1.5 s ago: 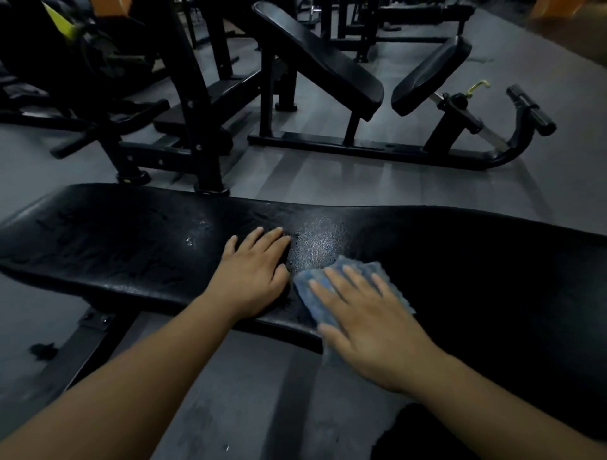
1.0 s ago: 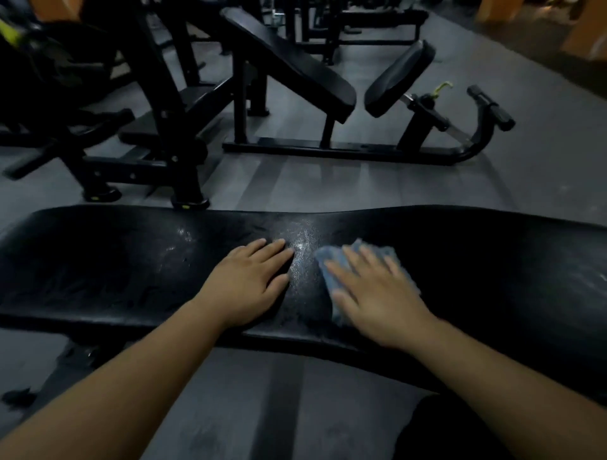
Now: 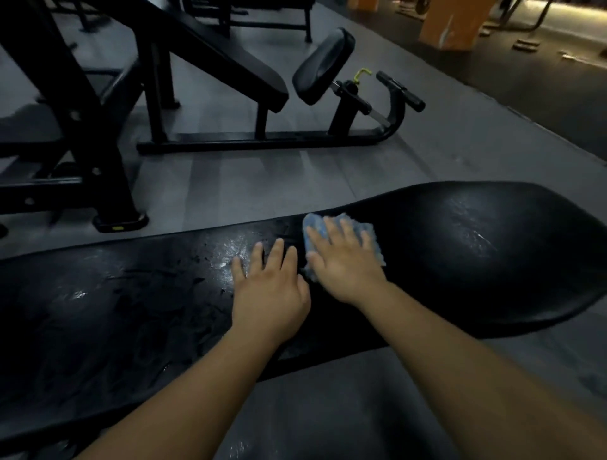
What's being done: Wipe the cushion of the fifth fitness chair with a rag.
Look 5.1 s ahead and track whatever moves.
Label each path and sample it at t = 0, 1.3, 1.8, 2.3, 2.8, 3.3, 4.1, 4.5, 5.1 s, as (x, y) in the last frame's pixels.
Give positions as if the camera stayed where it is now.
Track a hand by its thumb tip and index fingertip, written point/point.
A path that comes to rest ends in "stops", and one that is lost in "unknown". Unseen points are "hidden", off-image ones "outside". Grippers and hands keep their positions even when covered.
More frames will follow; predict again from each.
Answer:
blue checkered rag: (341, 245) (304, 243) (306, 278) (293, 268) (285, 289) (271, 322) (214, 310) (197, 306) (215, 279)
left hand: (301, 272)/(294, 242) (260, 284)/(252, 248) (250, 282)/(244, 251) (231, 288)/(221, 253) (226, 285)/(220, 254) (203, 307)/(197, 267) (158, 312)/(154, 274) (137, 316)/(136, 277) (117, 324)/(120, 278)
right hand: (312, 250)/(312, 223) (273, 259)/(264, 230) (260, 302)/(250, 264) (247, 278)/(245, 261) (260, 327)/(236, 288) (262, 345)/(225, 315) (186, 337)/(165, 297) (161, 336)/(143, 293) (193, 301)/(181, 261)

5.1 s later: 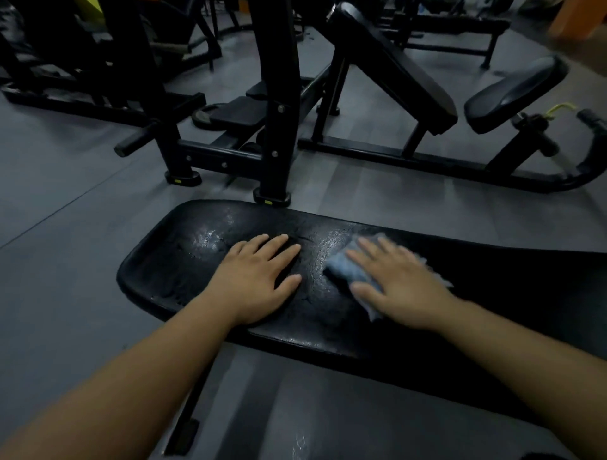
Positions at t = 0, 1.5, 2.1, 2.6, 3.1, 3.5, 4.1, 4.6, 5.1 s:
blue checkered rag: (375, 271) (271, 280) (285, 252) (276, 233) (243, 232) (226, 228) (168, 271) (144, 270) (219, 244)
left hand: (298, 274)/(299, 240) (214, 249)/(235, 227) (208, 250)/(225, 226) (195, 246)/(208, 225) (174, 246)/(188, 225) (150, 259)/(157, 237) (113, 280)/(116, 262) (91, 287)/(93, 256) (176, 252)/(179, 224)
right hand: (354, 282)/(346, 245) (249, 308)/(246, 263) (265, 265)/(267, 229) (247, 233)/(259, 206) (212, 241)/(220, 212) (193, 234)/(203, 207) (145, 286)/(140, 256) (109, 288)/(107, 269) (217, 252)/(200, 231)

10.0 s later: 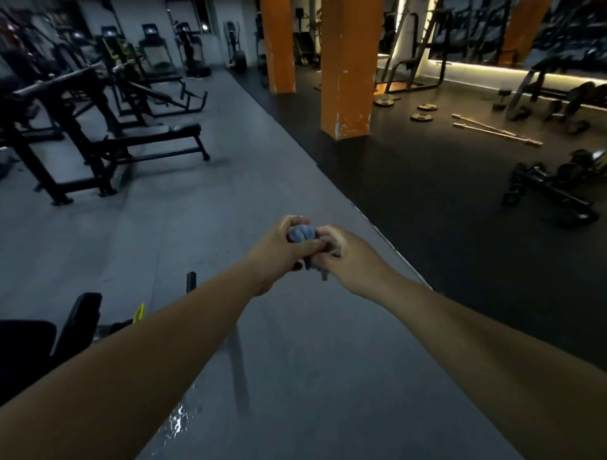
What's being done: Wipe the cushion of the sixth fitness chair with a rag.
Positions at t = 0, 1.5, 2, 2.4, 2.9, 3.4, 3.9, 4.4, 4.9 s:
blue checkered rag: (307, 242) (168, 116) (119, 103) (64, 103) outside outside outside outside outside
left hand: (326, 242)/(314, 227) (167, 112)/(159, 108) (105, 89)/(98, 92) (53, 97)/(51, 99) outside outside outside outside outside
right hand: (312, 252)/(310, 235) (167, 110)/(168, 113) (108, 96)/(110, 96) (66, 100)/(67, 107) outside outside outside outside outside

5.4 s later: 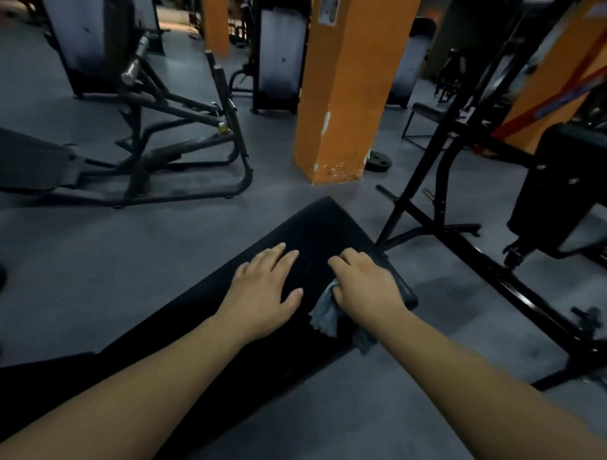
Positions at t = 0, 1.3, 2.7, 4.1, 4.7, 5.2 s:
blue checkered rag: (334, 315) (321, 240) (359, 261) (317, 316) (307, 262) (296, 243)
left hand: (301, 285)/(294, 244) (276, 251)/(275, 233) (295, 260)/(296, 245) (269, 294)/(269, 277) (260, 285)/(259, 268) (258, 281)/(252, 264)
right hand: (338, 277)/(333, 262) (287, 250)/(290, 237) (328, 259)/(333, 243) (292, 335)/(289, 315) (281, 262)/(286, 245) (266, 250)/(269, 235)

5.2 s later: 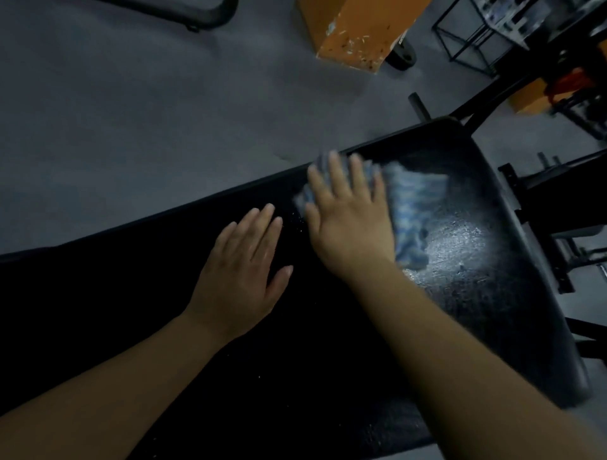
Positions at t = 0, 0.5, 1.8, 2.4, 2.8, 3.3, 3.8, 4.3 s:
blue checkered rag: (377, 207) (336, 255) (357, 372) (347, 391) (357, 348) (288, 346) (251, 322) (256, 299)
left hand: (284, 262)/(273, 219) (258, 266)/(242, 225) (237, 363)/(240, 312) (241, 372)/(245, 319) (243, 368)/(246, 319) (206, 332)/(212, 278) (174, 340)/(177, 283) (163, 283)/(164, 239)
right hand: (311, 202)/(317, 166) (284, 263)/(286, 231) (308, 366)/(317, 325) (277, 376)/(291, 327) (311, 318)/(334, 293) (234, 329)/(257, 289) (212, 323)/(228, 278) (220, 304)/(236, 261)

